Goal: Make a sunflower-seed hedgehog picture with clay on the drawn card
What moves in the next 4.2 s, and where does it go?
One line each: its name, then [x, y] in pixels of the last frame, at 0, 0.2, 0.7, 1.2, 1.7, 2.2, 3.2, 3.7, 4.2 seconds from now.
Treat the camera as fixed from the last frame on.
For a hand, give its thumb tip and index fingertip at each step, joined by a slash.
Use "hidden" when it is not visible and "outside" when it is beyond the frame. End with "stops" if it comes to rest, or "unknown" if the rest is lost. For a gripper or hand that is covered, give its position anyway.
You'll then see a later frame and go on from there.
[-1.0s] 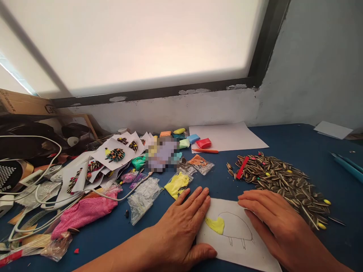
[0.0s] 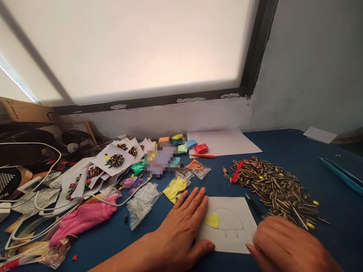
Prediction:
right hand: [253, 230]/[245, 237] [239, 212]/[228, 220] [226, 234]/[217, 219] [210, 239]/[205, 215] [207, 247]/[203, 216] [211, 255]/[208, 225] [211, 254]/[205, 221] [207, 257]/[201, 219] [207, 258]/[201, 215]

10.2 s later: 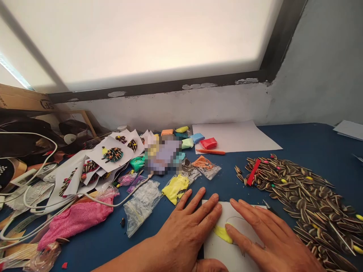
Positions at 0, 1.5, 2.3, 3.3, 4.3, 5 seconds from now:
right hand: [253, 247]/[227, 225] [247, 242]/[232, 223] [243, 270]/[229, 238] [247, 258]/[235, 232] [273, 227]/[254, 220] [270, 217]/[262, 213]

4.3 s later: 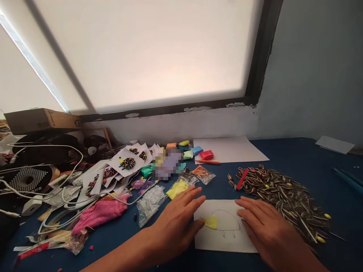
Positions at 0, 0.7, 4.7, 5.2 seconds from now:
left hand: [202, 228]/[207, 200] [220, 271]/[221, 248] [177, 194]/[180, 180] [190, 191]/[195, 183]
right hand: [250, 217]/[237, 214] [248, 210]/[244, 209] unknown

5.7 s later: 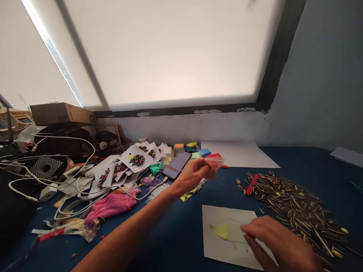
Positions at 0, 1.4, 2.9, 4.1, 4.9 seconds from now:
small clear bag of orange clay: [211, 163] [226, 212] [227, 209] [213, 197] [213, 195]
left hand: [212, 168]/[214, 175] [233, 220]/[230, 204] [223, 204]/[222, 199] [235, 207]/[226, 215] [233, 203]/[221, 223]
right hand: [248, 232]/[244, 231] [234, 216]/[239, 222] [239, 213]/[240, 221] [245, 217]/[242, 227] [231, 247]/outside

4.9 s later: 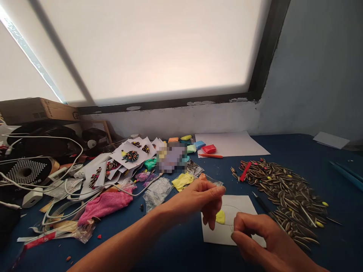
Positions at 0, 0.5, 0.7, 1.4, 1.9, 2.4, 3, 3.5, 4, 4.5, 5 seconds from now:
tiny piece of orange clay: hidden [234, 212] [231, 214] [232, 211] [232, 213] [232, 215] [235, 223] [225, 216] [214, 210] [209, 211] [208, 205]
left hand: [231, 189]/[220, 209] [236, 206]/[225, 219] [238, 207]/[230, 224] [232, 210]/[233, 215] [235, 215]/[233, 220] [229, 217]/[228, 221] [218, 190]/[216, 195] [212, 188]/[208, 195] [209, 193]/[209, 199] stops
right hand: [230, 229]/[246, 253] [232, 212]/[232, 221] [228, 216]/[225, 217] [232, 214]/[224, 210] [233, 215]/[226, 215] [237, 213]/[236, 221] [230, 219]/[231, 233] [224, 214]/[236, 234] [216, 208]/[215, 217] [212, 208]/[209, 216] [209, 206]/[208, 213]

